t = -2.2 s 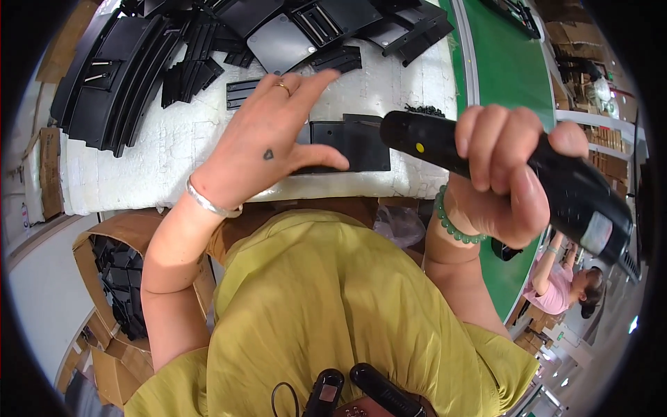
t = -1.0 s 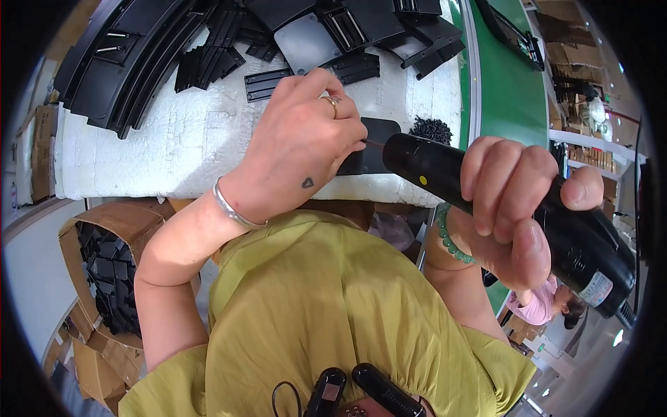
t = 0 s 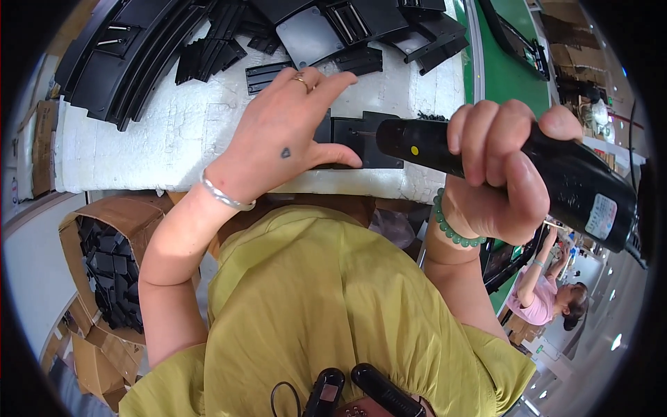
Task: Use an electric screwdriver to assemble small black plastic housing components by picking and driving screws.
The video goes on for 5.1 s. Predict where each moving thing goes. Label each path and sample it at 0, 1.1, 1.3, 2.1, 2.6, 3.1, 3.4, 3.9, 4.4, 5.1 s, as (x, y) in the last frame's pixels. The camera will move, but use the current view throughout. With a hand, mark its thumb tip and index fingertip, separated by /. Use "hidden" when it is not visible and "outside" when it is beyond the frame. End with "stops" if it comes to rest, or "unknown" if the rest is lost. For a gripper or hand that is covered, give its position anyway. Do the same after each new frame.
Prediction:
black electric screwdriver: (505, 165) (479, 133) (485, 133) (527, 195) (527, 234) (504, 199) (483, 191) (469, 202) (469, 201) (493, 190)
black plastic housing plate: (344, 140) (343, 140) (345, 139) (331, 129) (331, 129) (331, 129) (331, 129) (339, 128) (342, 125) (402, 169)
left hand: (345, 156)/(353, 79) (357, 153)/(349, 115) (356, 148)/(351, 111) (397, 164)/(400, 144) (393, 173)/(395, 163) (355, 151)/(370, 129) (341, 115)/(340, 69) (350, 130)/(335, 100) (351, 129)/(339, 99) (339, 177)/(361, 164)
right hand: (522, 170)/(560, 101) (437, 109)/(467, 59) (435, 107)/(464, 62) (542, 190)/(562, 163) (536, 268)/(575, 241) (524, 215)/(565, 185) (482, 187)/(526, 143) (440, 201)/(490, 161) (417, 187)/(475, 153) (426, 230)/(442, 137)

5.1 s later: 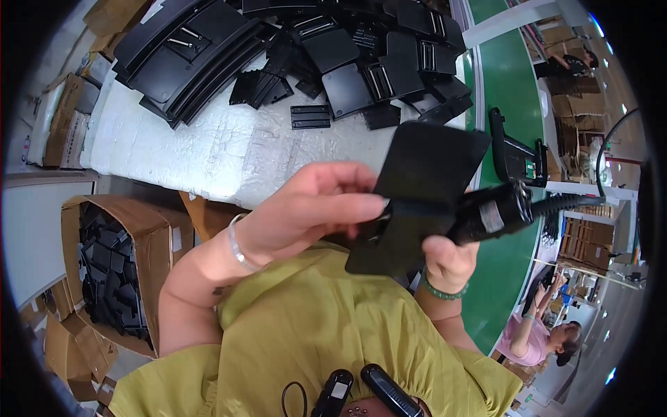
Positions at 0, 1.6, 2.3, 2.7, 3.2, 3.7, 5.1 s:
black electric screwdriver: (482, 217) (495, 221) (490, 215) (489, 214) (492, 210) (498, 212) (523, 214)
black plastic housing plate: (415, 200) (110, 127) stops
black plastic housing plate: (373, 81) (395, 79) (350, 181) (350, 181) (350, 181) (356, 184) (345, 190)
small black plastic cover: hidden hidden (314, 114) (347, 152) (345, 182) (345, 182) hidden
left hand: (374, 197)/(385, 193) (374, 109)/(391, 56) (312, 129)/(322, 97) (344, 146)/(351, 122) (342, 173)/(341, 160) (339, 183)/(346, 165) (428, 173)/(432, 165)
right hand: (430, 245)/(445, 179) (488, 212)/(491, 188) (491, 204)/(494, 180) (489, 203)/(493, 178) (504, 198)/(505, 171) (510, 203)/(514, 177) (550, 219)/(567, 193)

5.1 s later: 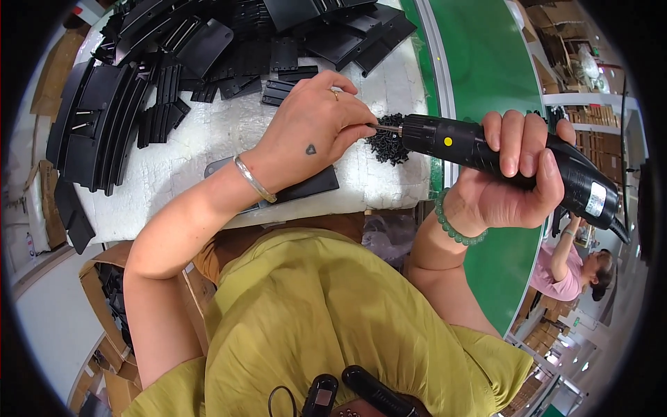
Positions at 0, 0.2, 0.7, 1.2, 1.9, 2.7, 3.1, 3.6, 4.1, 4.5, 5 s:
black electric screwdriver: (505, 158) (503, 174) (410, 189) (319, 208) (253, 197) (437, 116) (474, 204) (433, 280) (308, 259) (273, 254) (261, 256)
black plastic housing plate: (281, 186) (281, 186) (281, 186) (274, 179) (284, 176) (270, 168) (263, 168) (263, 168) (263, 168) (265, 169) (269, 167)
small black plastic cover: hidden hidden (267, 180) (270, 181) (277, 179) (262, 170) (263, 171) (264, 171) (265, 171) (268, 168) (271, 166)
left hand: (366, 131)/(369, 118) (361, 135)/(362, 125) (252, 134)/(244, 85) (274, 179)/(270, 147) (282, 181)/(281, 151) (264, 167)/(262, 127) (332, 161)/(334, 139) (317, 192)/(316, 182) (252, 159)/(243, 105) (273, 168)/(266, 136) (275, 172)/(269, 139)
right hand: (551, 161)/(571, 115) (545, 199)/(576, 154) (458, 213)/(504, 157) (331, 219)/(326, 127) (231, 189)/(229, 127) (411, 93)/(430, 67) (518, 210)/(563, 139) (471, 341)/(539, 312) (322, 273)/(311, 211) (258, 246)/(258, 195) (242, 247)/(249, 203)

